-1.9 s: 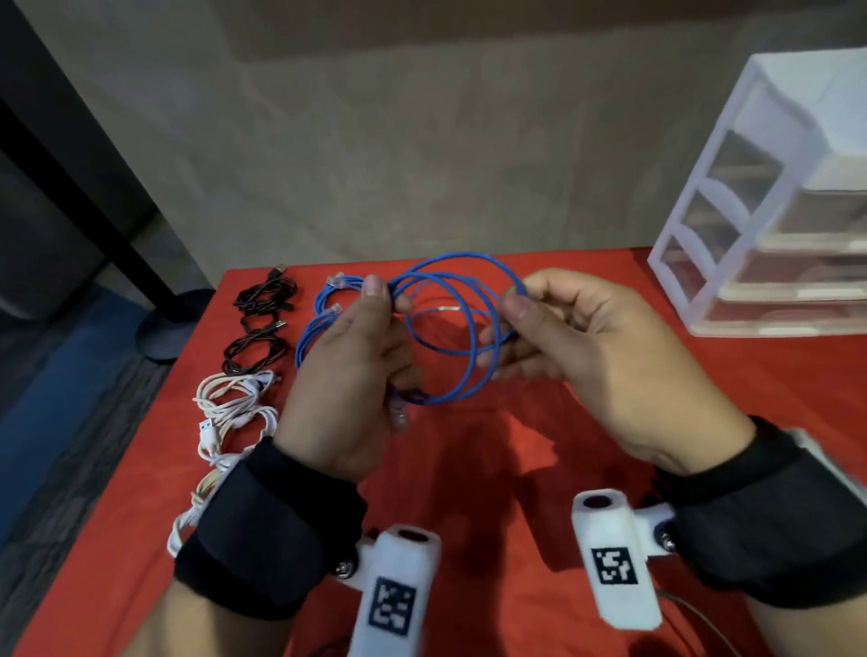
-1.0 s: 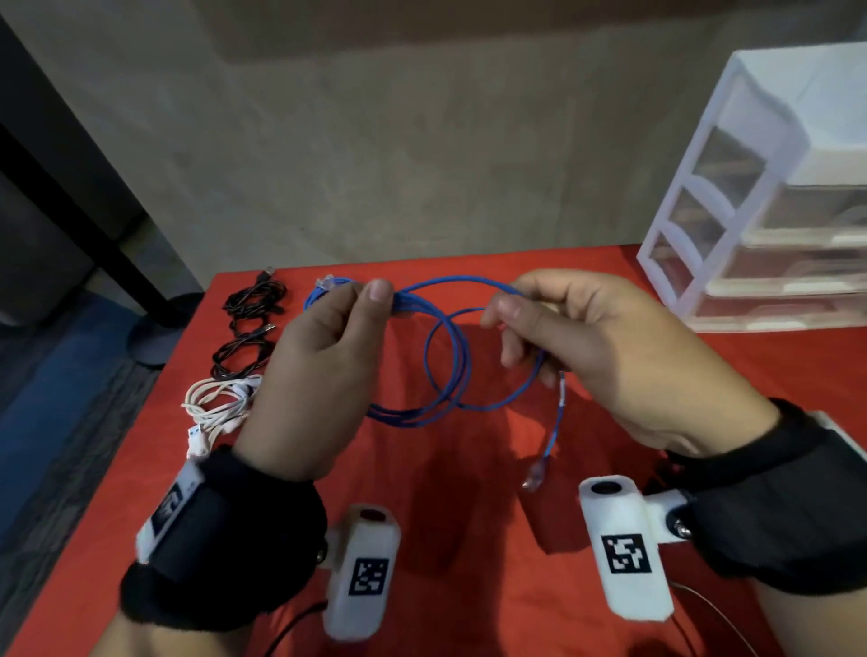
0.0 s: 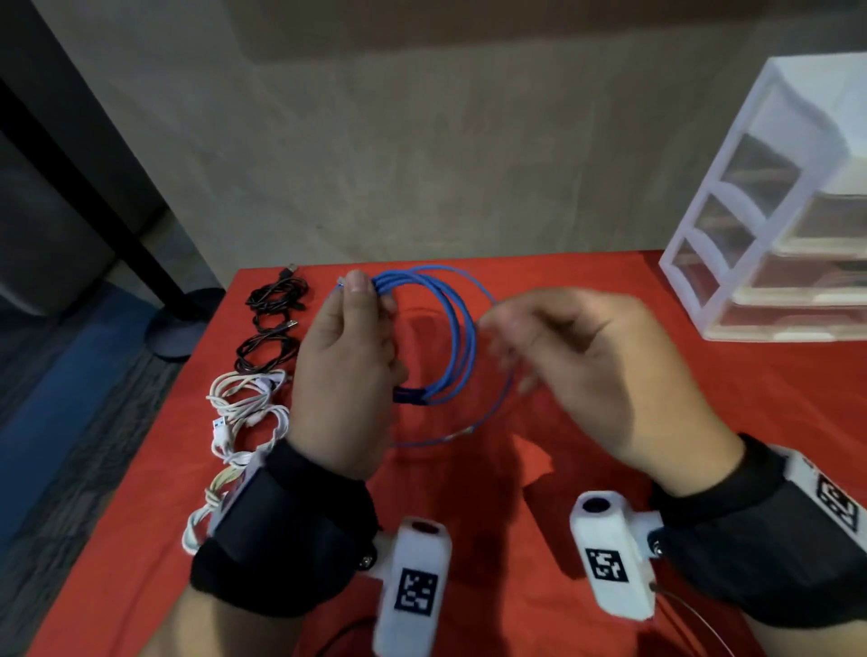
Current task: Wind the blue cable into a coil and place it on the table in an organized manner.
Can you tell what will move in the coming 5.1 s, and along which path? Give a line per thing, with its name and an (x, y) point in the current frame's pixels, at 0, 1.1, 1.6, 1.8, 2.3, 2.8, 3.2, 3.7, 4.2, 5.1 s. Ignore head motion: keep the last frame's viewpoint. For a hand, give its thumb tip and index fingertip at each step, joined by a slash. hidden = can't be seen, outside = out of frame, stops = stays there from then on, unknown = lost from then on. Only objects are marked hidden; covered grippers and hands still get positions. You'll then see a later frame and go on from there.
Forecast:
blue ethernet cable: (423, 336) (411, 333) (391, 327) (444, 337) (440, 345) (454, 354) (481, 351) (366, 314) (440, 314) (445, 325)
left hand: (356, 269)/(393, 306) (370, 279)/(390, 313) (333, 266)/(358, 296) (380, 271)/(420, 315) (387, 284)/(416, 315) (421, 296)/(432, 342) (413, 279)/(447, 316) (281, 259)/(332, 289) (359, 280)/(402, 302) (391, 273)/(407, 305)
right hand: (502, 311)/(489, 313) (581, 278)/(564, 276) (529, 304)/(529, 305) (493, 322)/(509, 327) (577, 258)/(571, 265) (525, 300)/(549, 305) (491, 314)/(492, 286) (567, 301)/(550, 316) (476, 328)/(499, 334) (513, 351)/(500, 357)

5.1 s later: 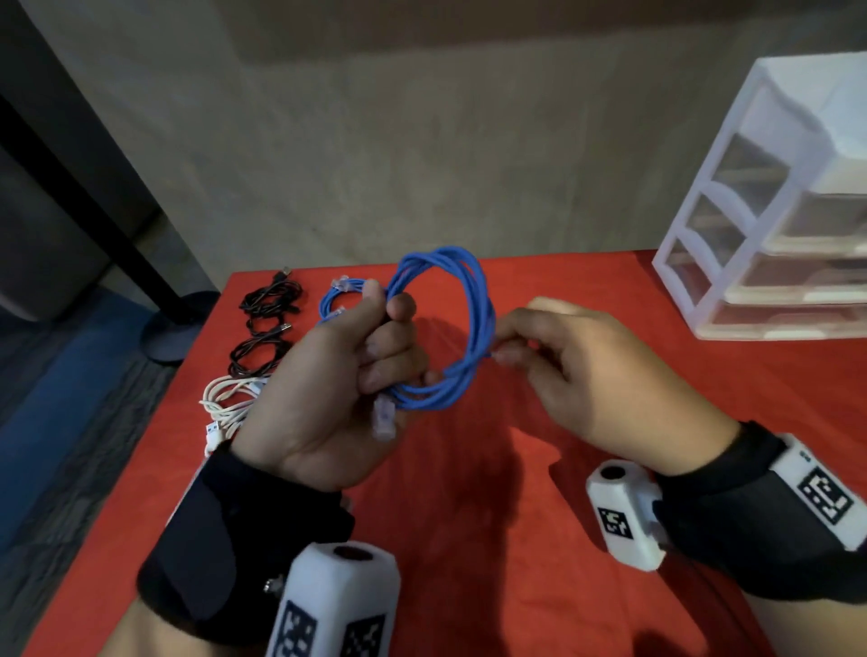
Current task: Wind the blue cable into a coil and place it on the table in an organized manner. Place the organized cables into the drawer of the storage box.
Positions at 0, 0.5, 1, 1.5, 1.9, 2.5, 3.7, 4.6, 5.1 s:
blue ethernet cable: (436, 328) (505, 426) (478, 415) (454, 371) (463, 379) (472, 386) (335, 409) (339, 426) (339, 426)
left hand: (382, 277)/(398, 309) (502, 363)/(513, 341) (452, 327)/(464, 355) (417, 301)/(414, 313) (439, 318)/(436, 320) (461, 324)/(446, 333) (305, 360)/(300, 373) outside outside
right hand: (505, 353)/(492, 359) (507, 361)/(505, 367) (490, 357)/(482, 349) (501, 331)/(500, 304) (473, 385)/(488, 364) (480, 356)/(491, 354) (351, 375)/(356, 361) (834, 337)/(834, 329) (841, 339)/(835, 328)

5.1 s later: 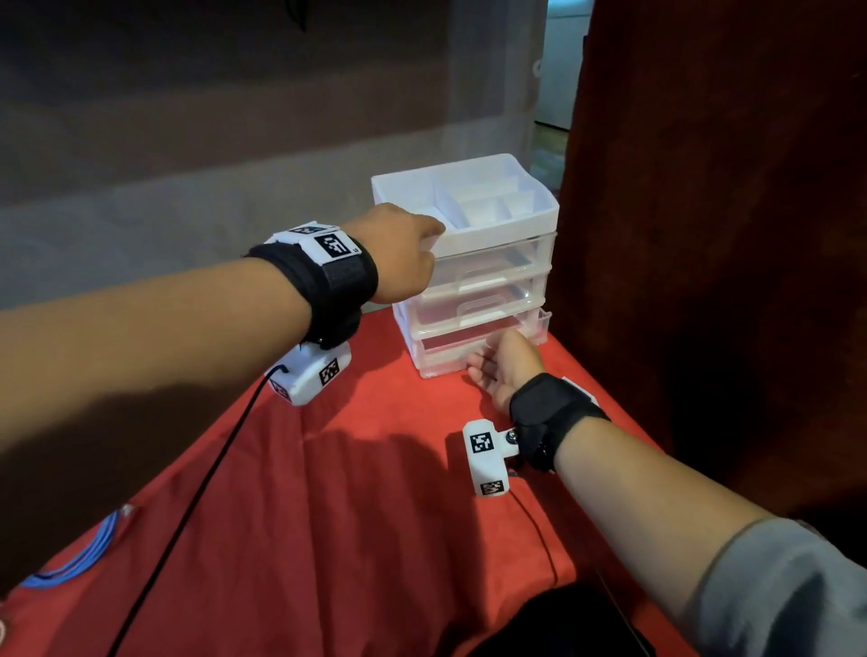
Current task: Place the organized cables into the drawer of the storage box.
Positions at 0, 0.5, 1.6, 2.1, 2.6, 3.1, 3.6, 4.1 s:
blue ethernet cable: (74, 558) (74, 558) (74, 558) (68, 539) hidden hidden hidden (466, 357)
clear plastic drawer: (481, 344) (501, 372) (475, 376) stops
left hand: (425, 255)/(434, 239) (422, 255)/(428, 243) outside outside unknown
right hand: (487, 347)/(481, 342) (524, 392)/(514, 389) (78, 514)/(105, 498) (115, 506)/(111, 501) unknown

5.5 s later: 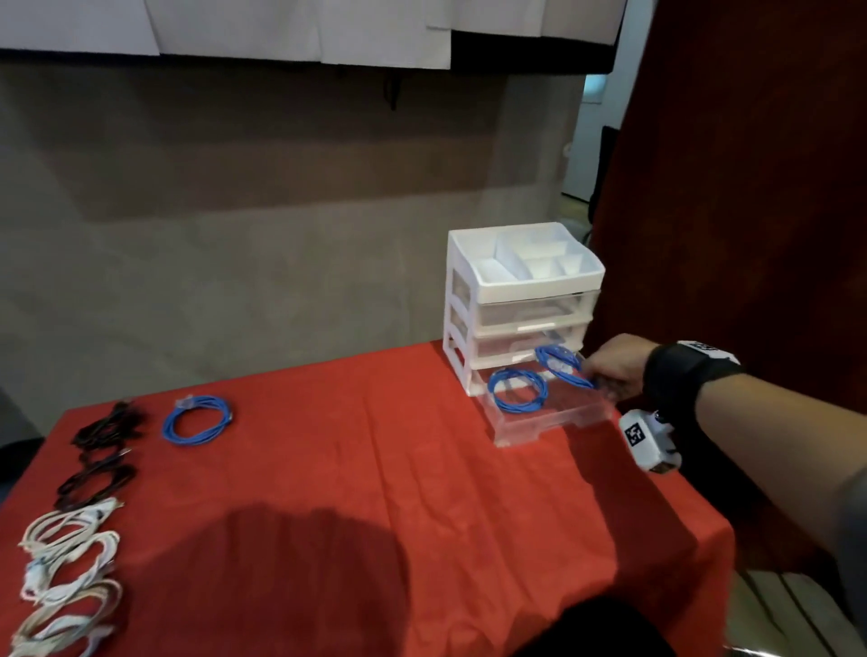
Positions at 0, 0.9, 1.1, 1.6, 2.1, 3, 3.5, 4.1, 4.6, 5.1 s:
small blue ethernet cable coil: (198, 420) (198, 420) (198, 420) hidden hidden hidden (562, 382) (562, 382) (562, 382) hidden
clear plastic drawer: (545, 404) (545, 404) (545, 404) (545, 404) (545, 404) (545, 404) (545, 404) (545, 404) (546, 395) (519, 376)

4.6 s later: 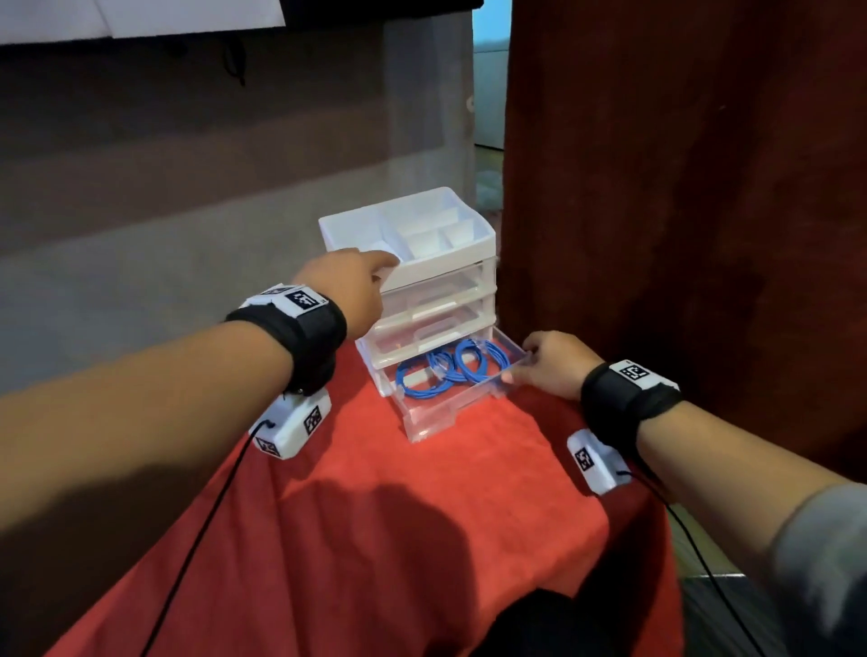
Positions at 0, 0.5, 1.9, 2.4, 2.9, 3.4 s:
clear plastic drawer: (458, 382) (434, 364) (419, 369) stops
clear plastic drawer: (433, 332) (433, 332) (440, 332) (460, 357) (452, 343) (452, 343)
left hand: (371, 280)/(398, 259) (370, 272)/(396, 254) (368, 274)/(395, 252) (376, 278)/(394, 257) (24, 435)/(58, 421) unknown
right hand: (501, 376)/(522, 363) (463, 343)/(487, 348) (422, 358)/(422, 346) (452, 401)/(449, 391) (334, 456)/(331, 470) unknown

